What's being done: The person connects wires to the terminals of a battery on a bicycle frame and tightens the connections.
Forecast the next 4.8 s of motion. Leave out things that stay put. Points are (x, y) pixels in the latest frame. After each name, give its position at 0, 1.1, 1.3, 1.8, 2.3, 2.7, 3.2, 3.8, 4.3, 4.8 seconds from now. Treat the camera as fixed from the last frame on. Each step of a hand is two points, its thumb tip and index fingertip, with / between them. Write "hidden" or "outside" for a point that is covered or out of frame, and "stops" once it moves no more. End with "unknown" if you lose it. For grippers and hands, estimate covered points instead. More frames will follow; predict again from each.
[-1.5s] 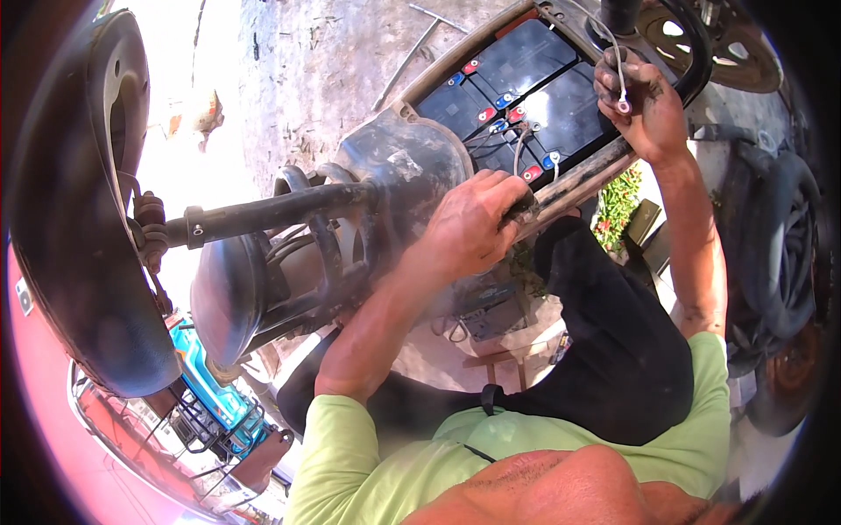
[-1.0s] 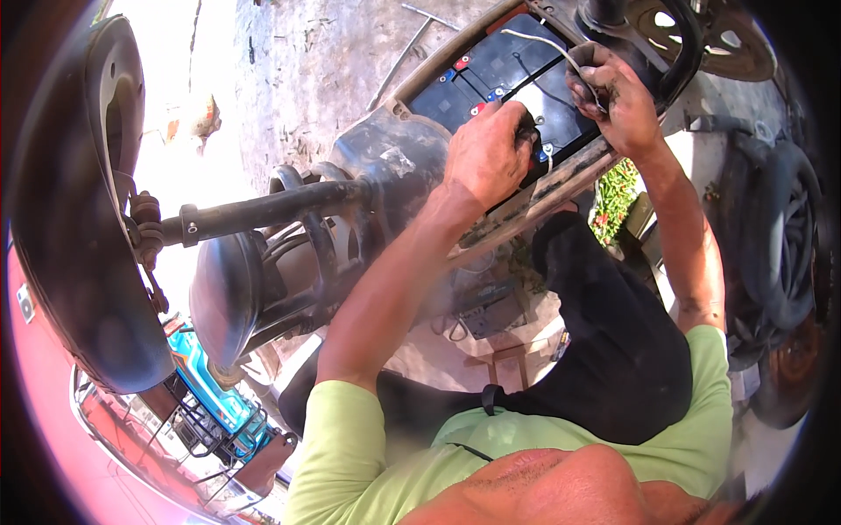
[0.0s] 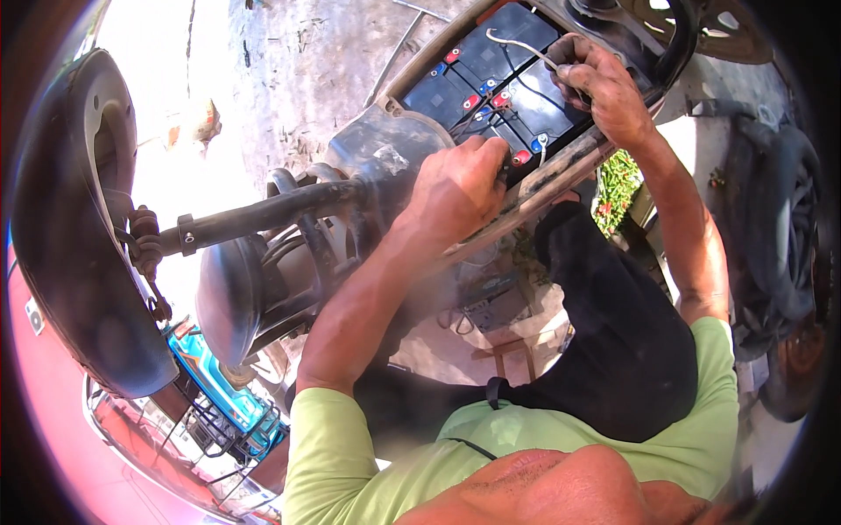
long grey wire with ring terminals: (536, 52) (515, 71) (511, 75) (502, 97) (503, 95) (520, 72) stops
short grey jumper wire: (540, 160) (543, 159) (509, 141) (511, 143) (518, 143) (542, 158) stops
left hand: (496, 180)/(495, 164) (497, 162)/(494, 145) (496, 159)/(492, 141) (499, 152)/(496, 137) (501, 151)/(497, 139) (506, 160)/(499, 150) (504, 168)/(506, 155) (499, 173)/(509, 157) (495, 172)/(513, 156) (494, 169)/(513, 152)
right hand: (559, 70)/(550, 69) (543, 93)/(539, 83) (527, 135)/(524, 123) (537, 138)/(530, 136) (535, 138)/(532, 130) (529, 113)/(528, 106) (524, 106)/(525, 98) stops

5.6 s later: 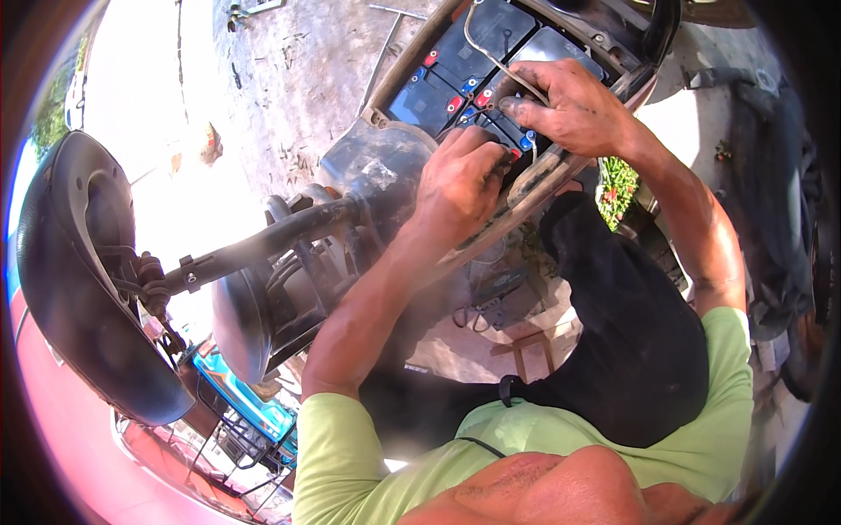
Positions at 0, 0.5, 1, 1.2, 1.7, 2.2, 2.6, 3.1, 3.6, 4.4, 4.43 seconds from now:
long grey wire with ring terminals: (502, 67) (501, 67) (501, 67) (501, 64) (502, 65) (504, 61) (503, 59) (504, 57) (493, 39) (509, 23) (508, 26)
right hand: (507, 107)/(503, 79) (508, 104)/(509, 96) (508, 105)/(509, 97) (510, 103)/(510, 96) (509, 104)/(510, 94) (511, 104)/(511, 92) (513, 105)/(509, 91) (514, 91)/(510, 89) (525, 64)/(528, 96) (533, 45)/(537, 91) (532, 47)/(540, 94)

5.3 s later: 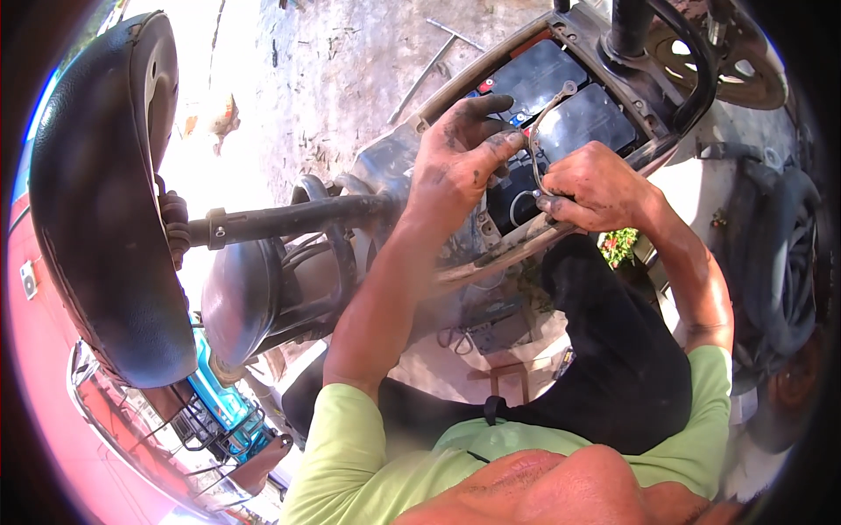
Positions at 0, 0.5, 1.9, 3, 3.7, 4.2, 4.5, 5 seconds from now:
long grey wire with ring terminals: (532, 138) (488, 156) (452, 161) (483, 173) (488, 170) (506, 175) (517, 167) (534, 109)
left hand: (516, 126)/(512, 108) (431, 121)/(435, 115) (389, 162)/(395, 144) (426, 169)/(417, 153) (429, 167)/(421, 150) (444, 176)/(437, 160) (445, 174)/(441, 157) (485, 174)/(487, 151)
right hand: (547, 203)/(565, 196) (602, 139)/(588, 136) (585, 118)/(569, 111) (560, 132)/(554, 121) (565, 122)/(563, 112) (570, 118)/(567, 103) (581, 112)/(575, 98) (614, 81)/(605, 72)

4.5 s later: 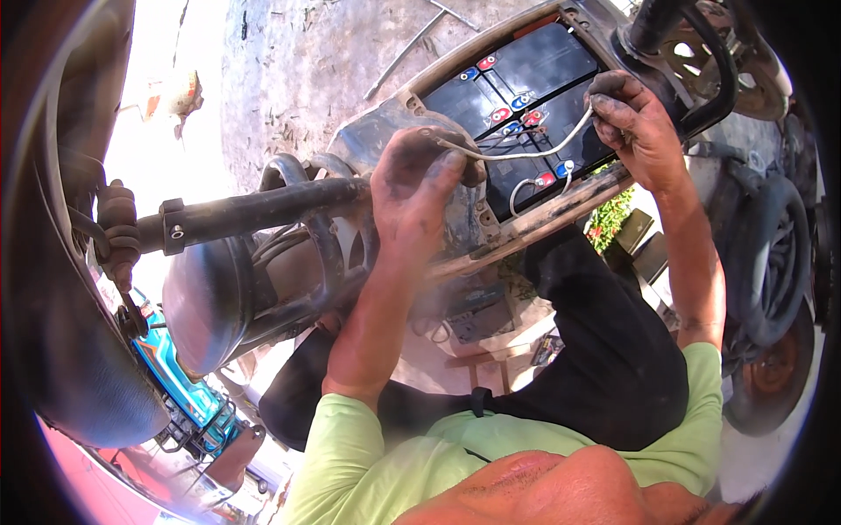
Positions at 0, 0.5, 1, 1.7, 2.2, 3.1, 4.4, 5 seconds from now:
long grey wire with ring terminals: (526, 155) (539, 94) (531, 103) (529, 118) (526, 122) (530, 122) (550, 172) (552, 182)
left hand: (449, 158)/(445, 138) (490, 160)/(494, 134) (485, 146)/(468, 98) (481, 136)/(455, 89) (479, 132)/(451, 98) (474, 118)/(458, 92) (482, 136)/(472, 109) (493, 181)/(486, 156)
right hand: (593, 102)/(587, 88) (628, 75)/(619, 65) (622, 77)/(612, 68) (613, 82)/(603, 70) (607, 83)/(600, 73) (604, 83)/(599, 74) (528, 112)/(520, 104) (508, 117)/(505, 102)

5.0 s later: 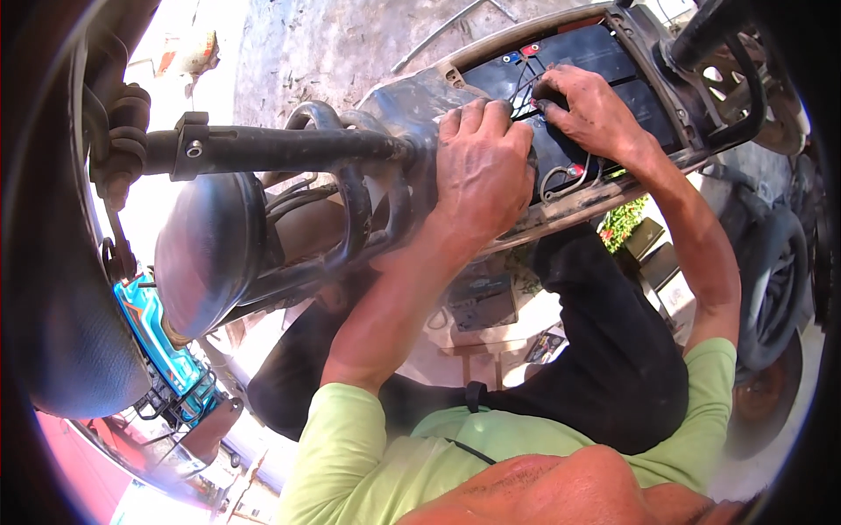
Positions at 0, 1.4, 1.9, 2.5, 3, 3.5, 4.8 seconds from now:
long grey wire with ring terminals: (582, 175) (579, 174) (580, 173) (582, 173) (585, 172) (589, 171) (591, 146)
left hand: (525, 164)/(522, 138) (533, 181)/(532, 155) unknown
right hand: (545, 105)/(543, 91) (540, 102)/(546, 86) (541, 103)/(542, 86) (540, 105)/(543, 89) (544, 102)/(543, 85) (544, 107)/(545, 91) (620, 97)/(614, 90)

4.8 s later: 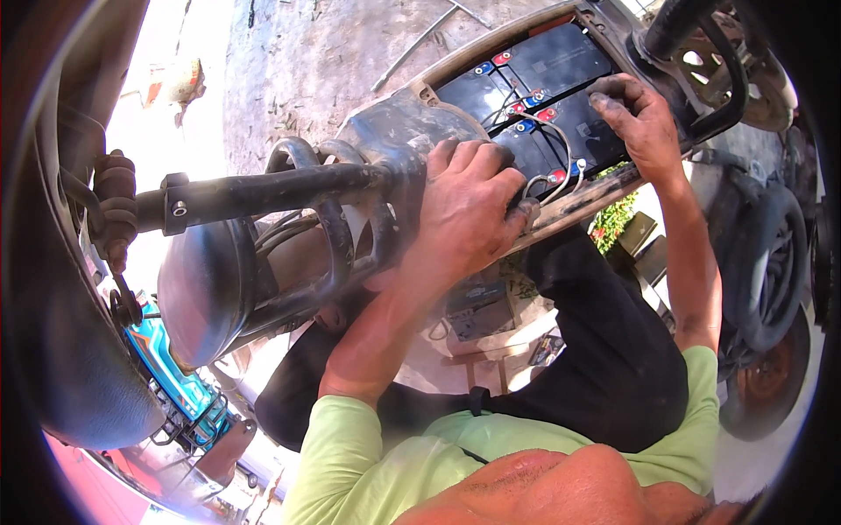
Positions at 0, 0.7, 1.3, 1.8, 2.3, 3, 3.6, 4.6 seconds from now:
long grey wire with ring terminals: (568, 151) (562, 151) (565, 147) (567, 142) (570, 134) (568, 138) (564, 139) (547, 143)
left hand: (519, 206)/(515, 182) (522, 209)/(517, 185) (514, 158)/(511, 138) (511, 144)/(506, 122) (512, 139)/(510, 120) (511, 149)/(513, 129) (511, 148)/(512, 126) (514, 142)/(509, 125)
right hand: (594, 97)/(588, 90) (566, 149)/(576, 144) (573, 129)/(584, 126) (577, 127)/(588, 121) (593, 93)/(569, 73) (581, 79)/(555, 69) (560, 88)/(538, 88) (536, 108)/(532, 103)

